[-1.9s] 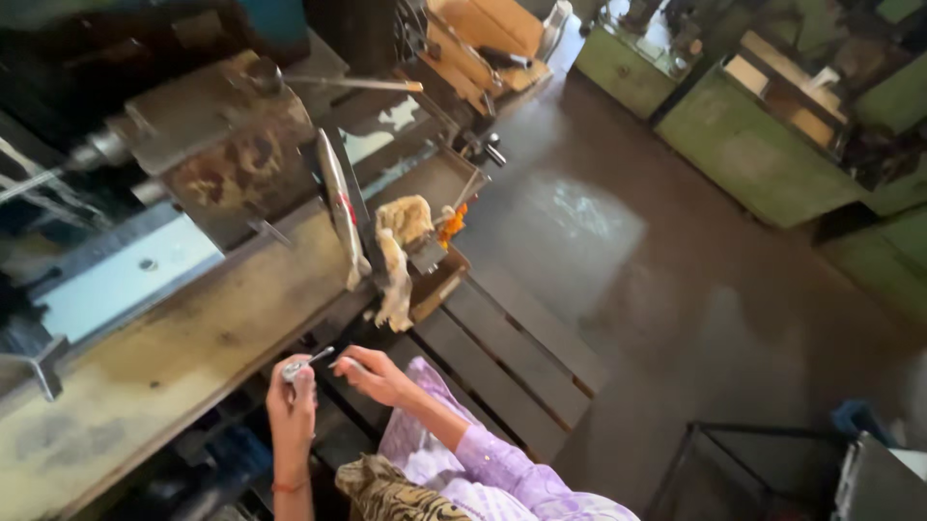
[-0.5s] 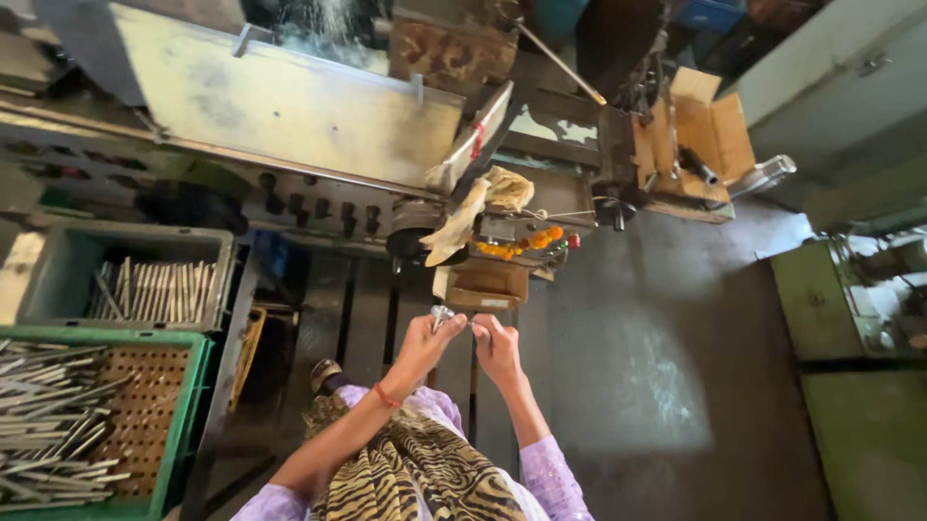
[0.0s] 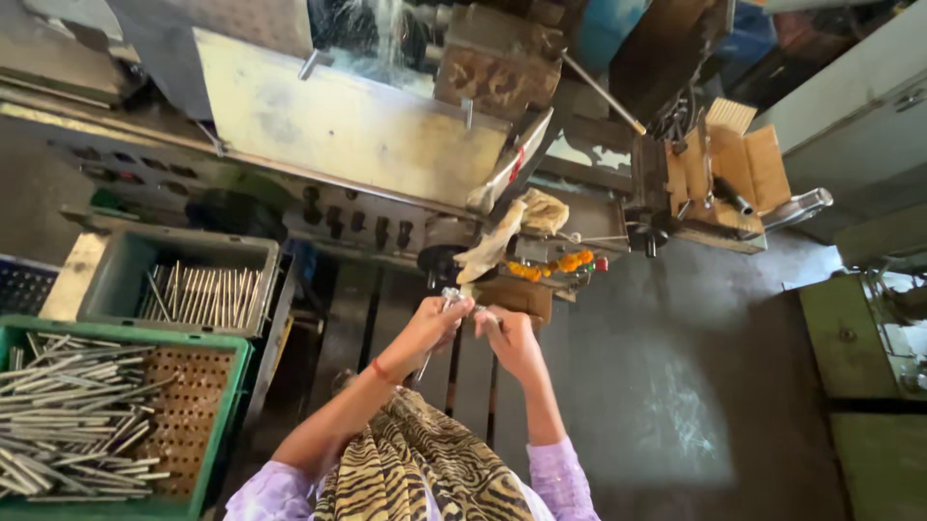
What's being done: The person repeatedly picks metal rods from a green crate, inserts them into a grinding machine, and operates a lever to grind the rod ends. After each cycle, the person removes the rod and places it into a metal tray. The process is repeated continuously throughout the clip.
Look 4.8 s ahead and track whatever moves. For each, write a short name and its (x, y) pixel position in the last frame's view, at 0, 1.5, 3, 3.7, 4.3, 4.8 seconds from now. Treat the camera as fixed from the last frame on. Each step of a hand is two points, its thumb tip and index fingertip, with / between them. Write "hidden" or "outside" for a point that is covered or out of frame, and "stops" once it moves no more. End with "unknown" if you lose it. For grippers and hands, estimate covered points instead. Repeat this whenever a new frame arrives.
steel rod: (432, 349) (256, 337) (395, 296) (428, 338) (420, 350) (399, 319)
small metal clamp with screw handle: (453, 298) (211, 321) (397, 287) (430, 328) (424, 309) (403, 281)
left hand: (469, 301)/(459, 321) (200, 314)/(219, 336) (419, 282)/(405, 303) (453, 321)/(437, 344) (442, 302)/(431, 324) (420, 279)/(407, 297)
right hand: (481, 314)/(481, 325) (419, 300)/(426, 314) (441, 298)/(431, 308) (473, 341)/(463, 351) (473, 321)/(460, 328) (444, 289)/(432, 302)

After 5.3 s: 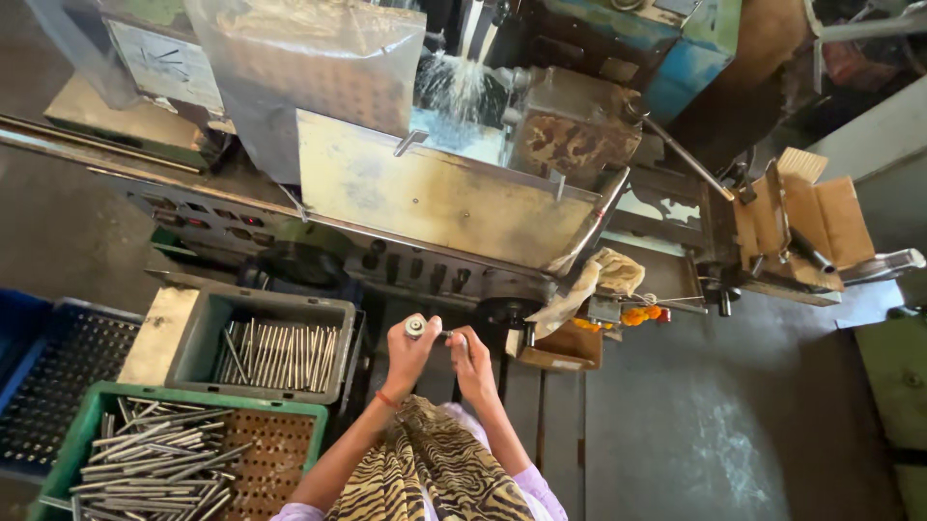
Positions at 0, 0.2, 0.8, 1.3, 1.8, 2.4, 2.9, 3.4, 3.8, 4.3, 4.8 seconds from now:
steel rod: (414, 331) (413, 328) (455, 234) (495, 121) (474, 99) (473, 95) (481, 72) (477, 73) (466, 67) stops
steel rod: hidden hidden hidden hidden hidden (459, 76) (480, 82) (462, 86) (449, 83) (445, 85) (444, 95)
small metal clamp with screw handle: (416, 326) (414, 312) (456, 224) hidden hidden hidden (462, 44) (457, 56) (445, 57) stops
small metal clamp with screw handle: hidden hidden hidden hidden hidden (432, 67) (468, 59) (439, 70) (423, 74) (418, 84) (417, 90)
left hand: (437, 319)/(423, 341) (435, 310)/(423, 329) (475, 231)/(465, 250) (501, 79)/(492, 85) (466, 69)/(454, 70) (463, 66)/(451, 60) (480, 52)/(466, 50) (470, 68)/(451, 63) (454, 61)/(430, 59) (447, 59)/(424, 61) (443, 61)/(426, 72)
right hand: (455, 336)/(450, 343) (449, 328)/(451, 330) (492, 248)/(488, 256) (692, 148)/(689, 159) (720, 179)/(718, 208) (719, 187)/(716, 214) (726, 181)/(721, 202) (726, 181)/(722, 203) (720, 187)/(716, 206) (717, 191)/(715, 209) (741, 204)/(729, 220)

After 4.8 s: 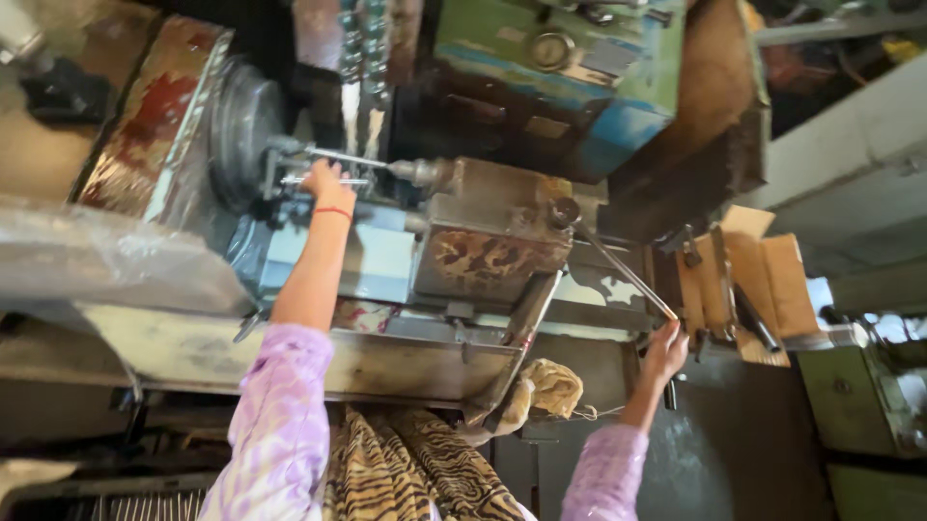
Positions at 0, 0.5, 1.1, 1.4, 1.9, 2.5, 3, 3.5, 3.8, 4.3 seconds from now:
steel rod: (332, 181) (327, 289) (252, 422) (245, 445) (216, 508) (239, 510) (247, 454) (316, 475) (296, 493) outside
small metal clamp with screw handle: (294, 179) (309, 251) (221, 400) (197, 458) outside outside (194, 484) (322, 460) (295, 486) outside
small metal gauge: hidden hidden (468, 305) (288, 439) outside outside (386, 458) (471, 331) hidden hidden
left hand: (324, 142)/(304, 154) (334, 253)/(332, 274) (200, 388)/(224, 385) (177, 435)/(185, 410) (130, 507)/(128, 511) (162, 506)/outside (175, 457)/(178, 465) (333, 468)/(309, 458) (315, 465)/(322, 483) outside
right hand: (682, 309)/(670, 321) (555, 423)/(545, 425) (455, 293)/(475, 303) (290, 436)/(290, 429) outside outside/(276, 519) (393, 460)/(389, 449) (461, 326)/(468, 313) (346, 468)/(345, 482) (282, 513)/outside

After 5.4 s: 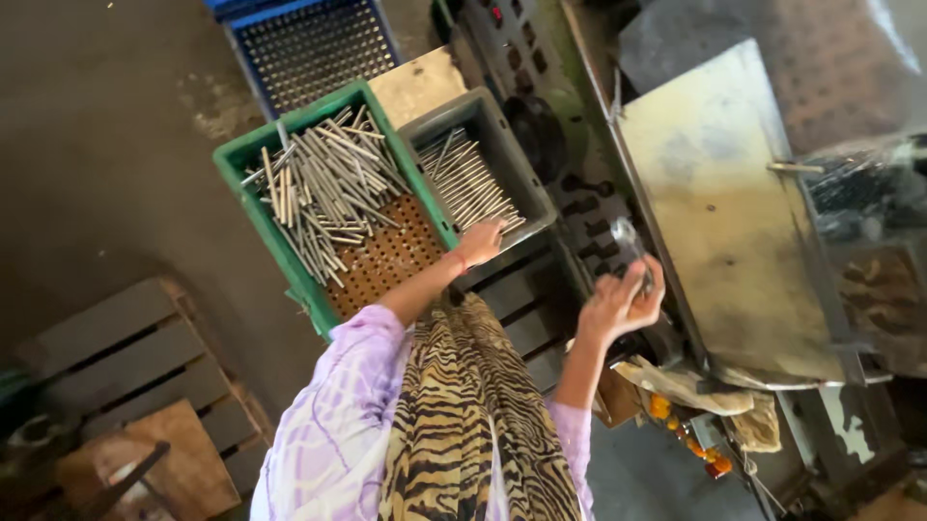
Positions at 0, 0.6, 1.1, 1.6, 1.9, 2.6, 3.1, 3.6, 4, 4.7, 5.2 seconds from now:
steel rod: hidden (366, 212) (467, 216) (603, 317) (651, 332) (670, 374) (661, 370) (608, 343) (663, 427) (683, 513) (665, 484)
small metal clamp with screw handle: (626, 236) (589, 279) (603, 301) (642, 298) (668, 332) (725, 368) (655, 365) (645, 317) (660, 408) (684, 499) (704, 466)
left hand: (508, 231)/(513, 217) (387, 241)/(393, 226) (445, 215)/(447, 211) (629, 303)/(648, 284) (658, 346)/(680, 328) (716, 375)/(727, 361) (665, 392)/(681, 380) (670, 341)/(661, 333) (690, 443)/(687, 426) outside (720, 485)/(712, 471)
right hand: (639, 268)/(645, 262) (600, 301)/(603, 296) (610, 324)/(615, 317) (652, 335)/(655, 324) (666, 360)/(676, 356) (724, 397)/(736, 395) (679, 362)/(664, 383) (653, 352)/(659, 349) (673, 436)/(676, 428) outside/(697, 514) outside

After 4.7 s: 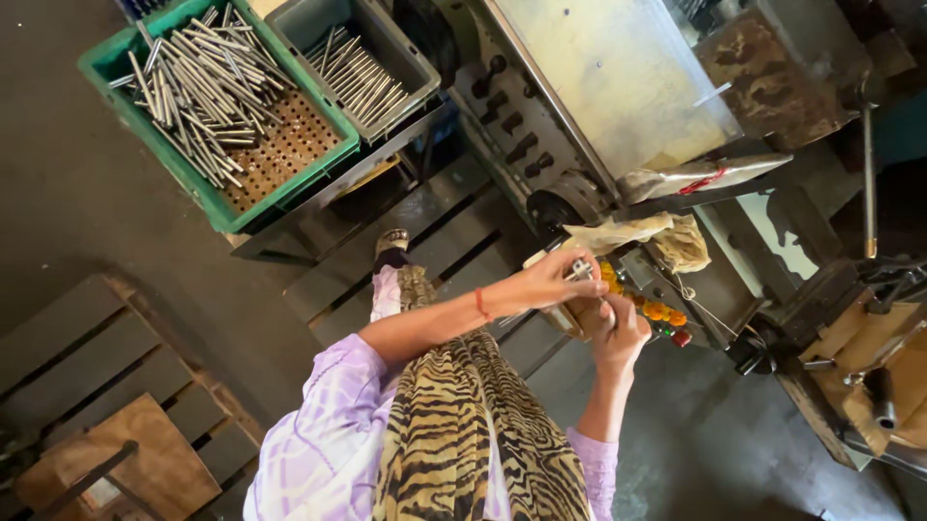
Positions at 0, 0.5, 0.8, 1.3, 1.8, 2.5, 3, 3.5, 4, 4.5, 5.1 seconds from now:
steel rod: hidden hidden outside outside outside outside outside outside outside outside (468, 26)
steel rod: (575, 276) (530, 223) (489, 142) (554, 68) outside outside outside outside outside stops
small metal clamp with screw handle: (579, 271) (560, 186) (524, 106) (606, 27) outside outside outside outside outside stops
long metal lever: (869, 181) (869, 181) (869, 181) (869, 181) (855, 199) (848, 193) (849, 188) (853, 185) (867, 175) stops
left hand: (605, 290)/(600, 285) (580, 205)/(574, 200) (547, 118)/(535, 118) (617, 46)/(612, 50) outside outside outside outside outside outside outside
right hand: (602, 304)/(605, 296) (585, 254)/(601, 246) (551, 165)/(574, 188) (608, 90)/(608, 118) (879, 228)/(874, 254) (885, 249)/(854, 269) (859, 254)/(837, 271) (829, 255)/(831, 277) (768, 289)/(755, 297) (668, 277)/(647, 288) (670, 52)/(661, 67)

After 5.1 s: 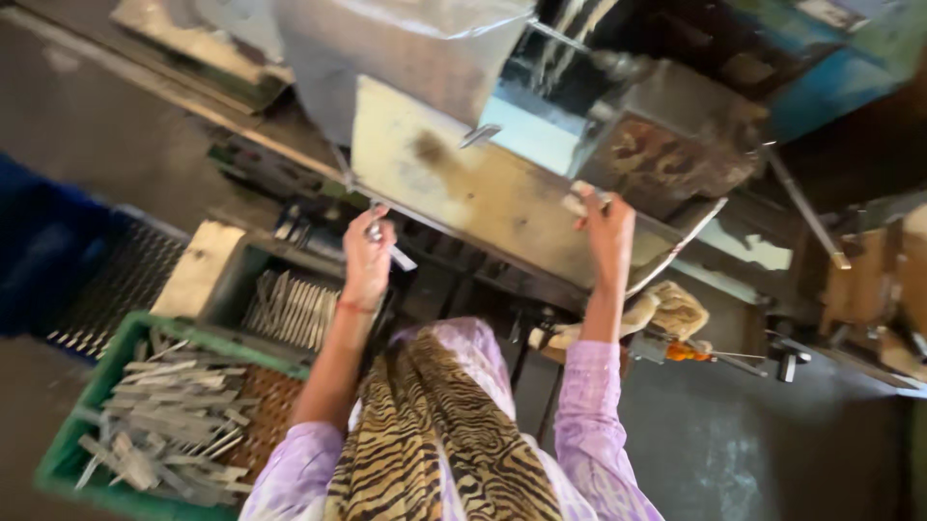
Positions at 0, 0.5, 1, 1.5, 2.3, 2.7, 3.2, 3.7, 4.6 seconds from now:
steel rod: (394, 252) (398, 288) (404, 308) (392, 321) (434, 320) (451, 327) (481, 312) (541, 304) (425, 244)
small metal clamp with screw handle: (374, 230) (376, 290) (381, 307) (347, 323) (383, 310) (417, 314) (448, 291) (526, 277) (391, 215)
small metal gauge: (582, 200) (417, 289) (422, 303) (434, 317) (430, 334) (476, 333) (514, 342) (539, 318) (649, 220)
left hand: (369, 218)/(378, 212) (383, 271)/(389, 261) (394, 293)/(400, 288) (357, 293)/(361, 283) (392, 266)/(378, 286) (412, 273)/(422, 275) (448, 249)/(448, 261) (523, 272)/(524, 267) (411, 206)/(411, 212)
right hand: (586, 192)/(582, 200) (404, 282)/(416, 295) (410, 295)/(409, 312) (422, 303)/(428, 312) (426, 326)/(431, 323) (473, 321)/(477, 330) (515, 334)/(521, 343) (545, 308)/(546, 315) (648, 211)/(654, 227)

